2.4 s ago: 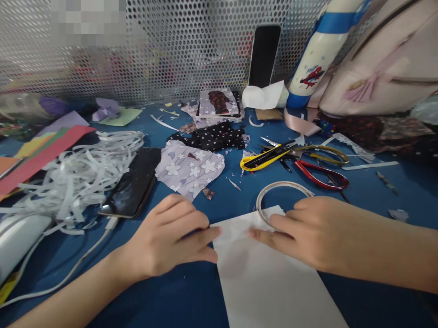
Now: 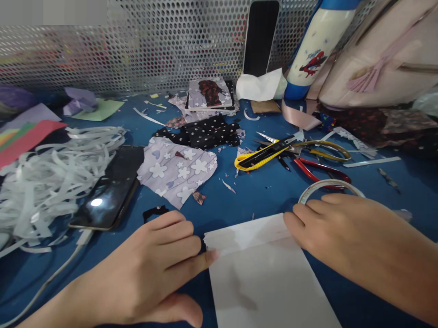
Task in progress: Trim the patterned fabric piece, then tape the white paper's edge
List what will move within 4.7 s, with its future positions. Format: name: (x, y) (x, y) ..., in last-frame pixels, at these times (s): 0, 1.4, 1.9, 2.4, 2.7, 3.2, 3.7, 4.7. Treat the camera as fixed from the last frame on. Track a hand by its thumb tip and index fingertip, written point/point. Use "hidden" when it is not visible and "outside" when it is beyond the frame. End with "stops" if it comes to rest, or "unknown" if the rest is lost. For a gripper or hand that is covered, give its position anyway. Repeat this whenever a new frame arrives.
white paper sheet: (268, 278) (276, 302) outside outside (271, 324) (268, 318) (271, 311) (271, 303)
thin white tape roll: (332, 202) (319, 194) (286, 182) (288, 200) stops
yellow utility knife: (264, 155) (264, 155) (264, 155) (260, 156) (255, 157) (285, 127) (331, 165) (340, 168)
left hand: (203, 320)/(217, 258) outside/(216, 262) outside/(248, 260) outside/(271, 250) outside/(272, 240) outside/(265, 242) outside/(262, 241) (259, 325)/(260, 239)
right hand: (315, 224)/(303, 232) (303, 216)/(300, 225) (262, 212)/(271, 208) (291, 172)/(287, 162) (275, 159)/(262, 149) (288, 148)/(293, 132) (317, 181)/(304, 182) (289, 200)/(299, 202)

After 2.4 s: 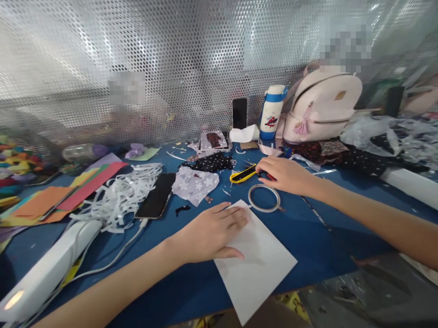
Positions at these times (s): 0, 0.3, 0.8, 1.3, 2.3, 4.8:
white paper sheet: (252, 258) (250, 256) (248, 250) (248, 244) stops
yellow utility knife: (245, 173) (244, 175) (256, 156) (272, 171) (275, 171) (294, 185)
left hand: (245, 263)/(250, 220) (250, 257)/(251, 216) (243, 255)/(247, 217) (242, 252)/(246, 217) (242, 248)/(245, 217) (241, 248)/(245, 217)
right hand: (259, 178)/(258, 174) (253, 173)/(246, 169) (256, 166)/(258, 158) (258, 175)/(259, 179) (251, 187)/(257, 188) (255, 202)/(259, 200)

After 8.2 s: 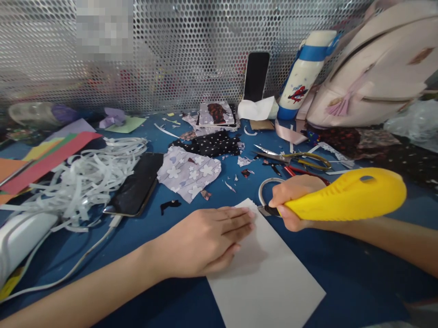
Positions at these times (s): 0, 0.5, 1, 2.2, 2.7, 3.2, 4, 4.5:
thin white tape roll: (276, 195) (276, 195) (276, 195) (276, 195) (274, 198) (276, 198) (268, 188) (270, 185)
yellow utility knife: hidden hidden (342, 196) (265, 191) (253, 187) (239, 180) stops

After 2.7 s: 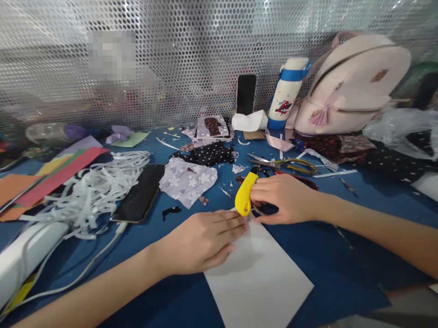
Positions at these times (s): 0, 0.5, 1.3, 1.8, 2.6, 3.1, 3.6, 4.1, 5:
thin white tape roll: (268, 202) (269, 202) (262, 193) (264, 190) (274, 178) (240, 172) (179, 178) (234, 177) (253, 218)
yellow utility knife: (246, 191) (233, 185) stops
left hand: (236, 249)/(252, 231) (235, 248)/(251, 230) (236, 248)/(251, 230) (235, 248)/(250, 229) (236, 246)/(249, 231) (260, 219)/(269, 210) unknown
right hand: (254, 218)/(264, 206) (253, 202)/(240, 199) (254, 205)/(257, 207) (248, 206)/(263, 208) (264, 192)/(276, 195) (248, 188)/(244, 189) (196, 168)/(185, 183) (237, 188)/(245, 196) (242, 263)/(254, 252)

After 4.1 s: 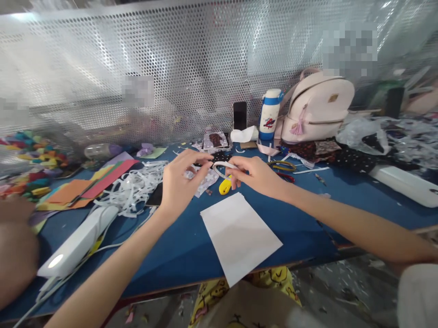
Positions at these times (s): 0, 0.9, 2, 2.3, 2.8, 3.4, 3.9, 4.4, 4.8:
white paper sheet: (240, 233) (240, 233) (236, 225) (241, 234) stops
thin white tape roll: (227, 169) (235, 192) (250, 188) (253, 189) (253, 187) stops
left hand: (212, 164)/(217, 163) (210, 202)/(213, 202) (202, 205)/(206, 215) (204, 213)/(209, 222) (202, 218)/(208, 226) (204, 217)/(207, 223) (199, 215)/(207, 221) (200, 216)/(208, 222) (202, 219)/(207, 222)
right hand: (226, 171)/(232, 177) (224, 196)/(235, 205) (239, 191)/(255, 196) (241, 199)/(254, 205) (244, 197)/(252, 205) (241, 191)/(255, 197) (246, 194)/(253, 201) (252, 192)/(252, 201) (249, 192)/(253, 203)

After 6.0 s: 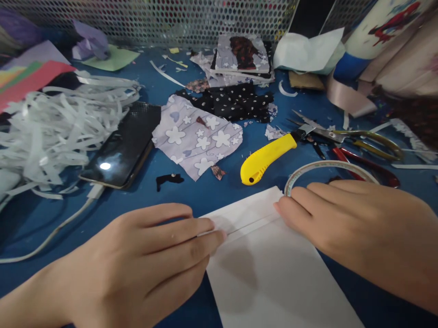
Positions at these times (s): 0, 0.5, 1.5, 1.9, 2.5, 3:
left hand: (190, 266)/(207, 266) (189, 274)/(210, 268) (191, 291)/(203, 273) (188, 286)/(203, 275) (190, 290)/(206, 274) (198, 268)/(201, 274)
right hand: (308, 203)/(310, 224) (308, 202)/(306, 222) (305, 205)/(301, 220) (306, 204)/(302, 221) (301, 203)/(295, 217) (310, 205)/(302, 222)

